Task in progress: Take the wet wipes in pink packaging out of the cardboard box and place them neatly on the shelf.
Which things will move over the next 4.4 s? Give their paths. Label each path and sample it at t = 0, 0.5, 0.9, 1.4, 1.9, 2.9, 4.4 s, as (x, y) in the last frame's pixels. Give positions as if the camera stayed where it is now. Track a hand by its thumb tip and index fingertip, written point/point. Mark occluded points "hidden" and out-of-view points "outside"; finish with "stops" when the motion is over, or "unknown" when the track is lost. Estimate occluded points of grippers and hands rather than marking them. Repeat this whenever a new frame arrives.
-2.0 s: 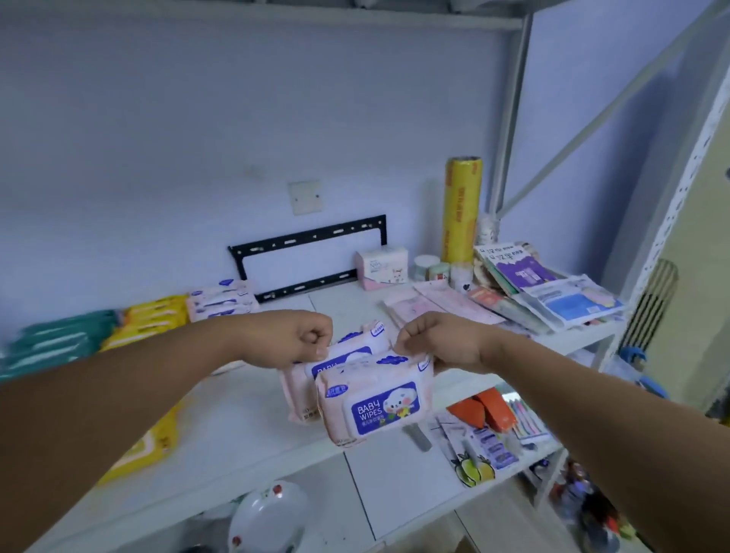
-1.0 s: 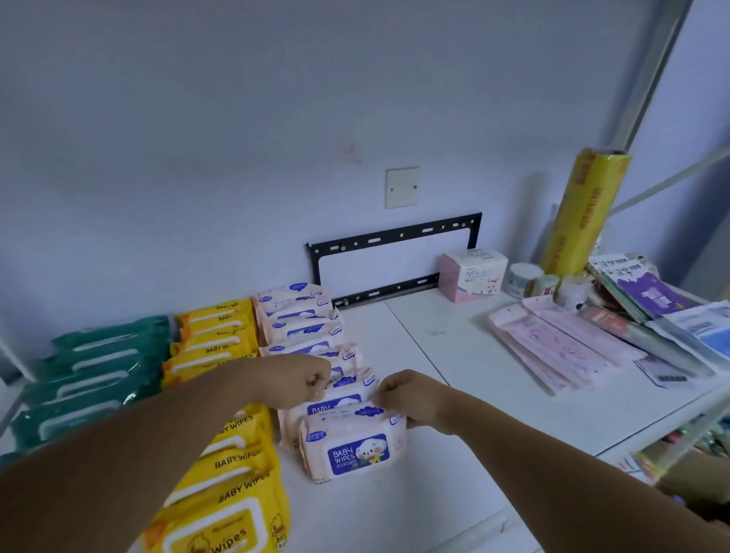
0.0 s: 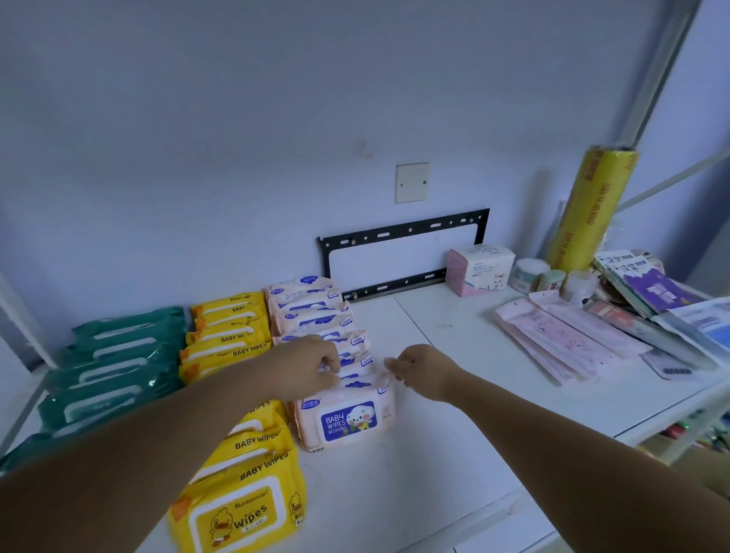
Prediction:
left hand: (341, 375)/(342, 369) (398, 401)/(397, 404) (503, 492)/(494, 490) outside outside outside outside
right hand: (386, 356)/(406, 378) (449, 381)/(459, 402) (551, 451)/(566, 469) outside outside outside outside

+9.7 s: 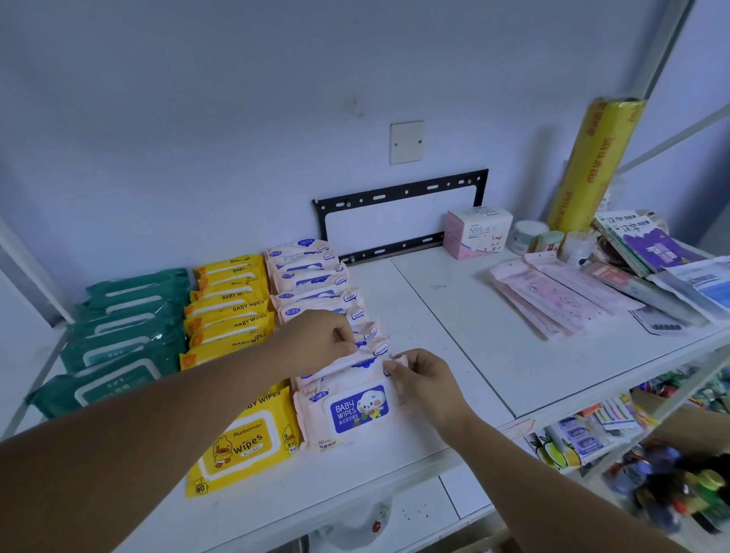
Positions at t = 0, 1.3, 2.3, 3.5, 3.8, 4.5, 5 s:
pink baby wipes pack: (348, 405) (368, 402) stops
pink baby wipes pack: hidden outside outside outside outside outside (708, 508)
left hand: (354, 345)/(353, 343) (647, 528)/(642, 525) outside outside outside outside/(589, 550) (708, 474)/(673, 463)
right hand: (387, 362)/(396, 374) (719, 552)/outside outside outside outside outside outside/(727, 462)

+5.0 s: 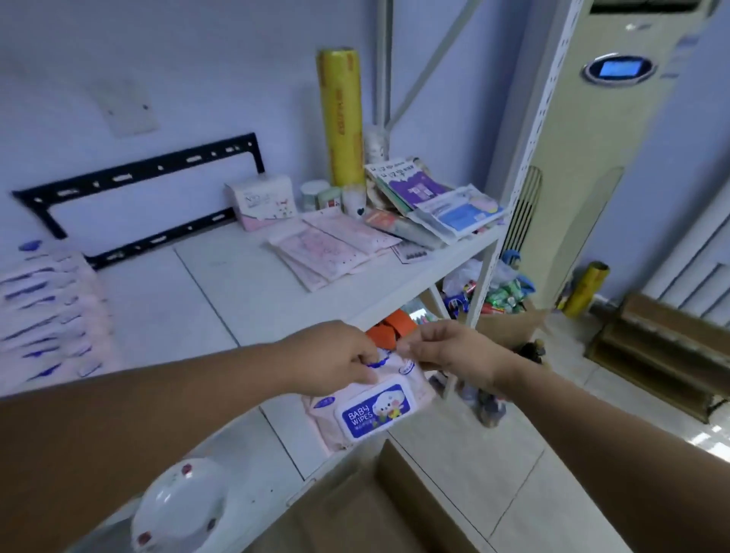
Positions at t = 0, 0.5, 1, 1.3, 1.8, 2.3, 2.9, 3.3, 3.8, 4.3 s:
pink baby wipes pack: (371, 405) (51, 400) outside (36, 454) (49, 445) (46, 417) (46, 405) stops
left hand: (376, 375)/(351, 375) (71, 348)/(45, 356) (14, 427)/(16, 424) (49, 397)/(54, 396) (13, 493)/(4, 397) (18, 442)/outside (18, 433)/outside outside outside outside
right hand: (398, 350)/(402, 360) (101, 339)/(140, 355) (7, 423)/(98, 416) (58, 415)/(102, 402) (83, 422)/(100, 397) (58, 420)/(60, 372) (77, 414)/(80, 367) (75, 414)/(93, 359) outside outside

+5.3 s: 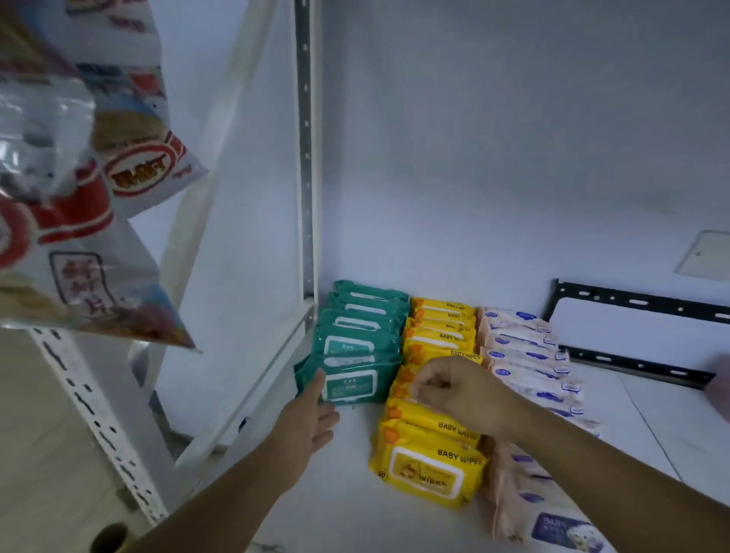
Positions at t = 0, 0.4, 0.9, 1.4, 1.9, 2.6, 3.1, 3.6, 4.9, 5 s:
bunch of green wipes packs: (357, 340) (357, 340) (361, 334) (362, 338) (357, 342) (334, 362) (331, 387) (334, 392) (341, 394) (340, 395)
left hand: (326, 373)/(334, 390) (362, 387)/(340, 357) (348, 366)/(325, 338) (348, 368)/(330, 322) (333, 365)/(325, 319) (307, 395)/(303, 340) (297, 427)/(295, 362) (303, 437)/(301, 368) (325, 443)/(328, 357) (331, 446)/(337, 359)
right hand: (409, 388)/(415, 398) (389, 328)/(395, 339) (375, 262)/(385, 287) (358, 276)/(363, 302) (346, 281)/(351, 308) (330, 292)/(335, 318) (327, 299)/(331, 333) (340, 330)/(341, 345) (376, 337)/(378, 328) (385, 337)/(387, 325)

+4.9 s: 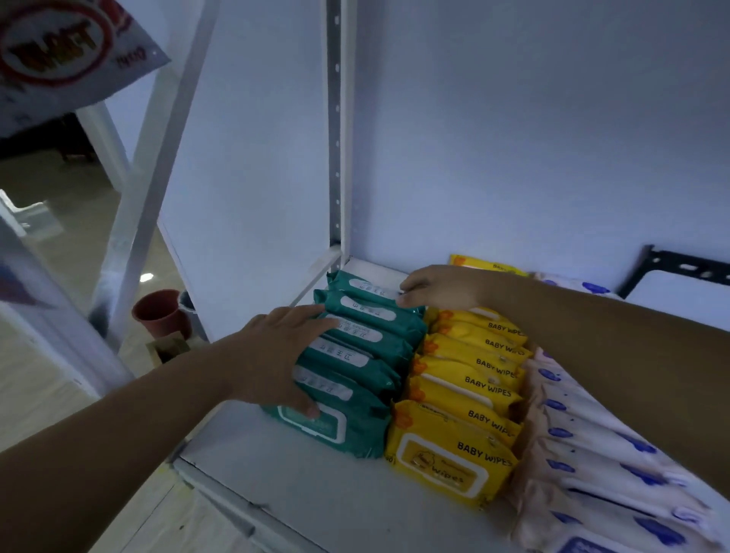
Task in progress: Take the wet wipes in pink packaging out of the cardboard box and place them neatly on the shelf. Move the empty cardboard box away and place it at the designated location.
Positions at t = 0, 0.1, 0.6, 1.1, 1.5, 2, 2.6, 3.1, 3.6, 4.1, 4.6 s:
left hand: (322, 409)/(338, 315) (327, 415)/(347, 318) (346, 426)/(370, 345) (359, 444)/(374, 386) outside/(391, 487) outside outside outside outside outside outside
right hand: (395, 297)/(402, 286) (406, 298)/(412, 284) (478, 342)/(481, 338) (598, 496)/(601, 487) outside outside unknown

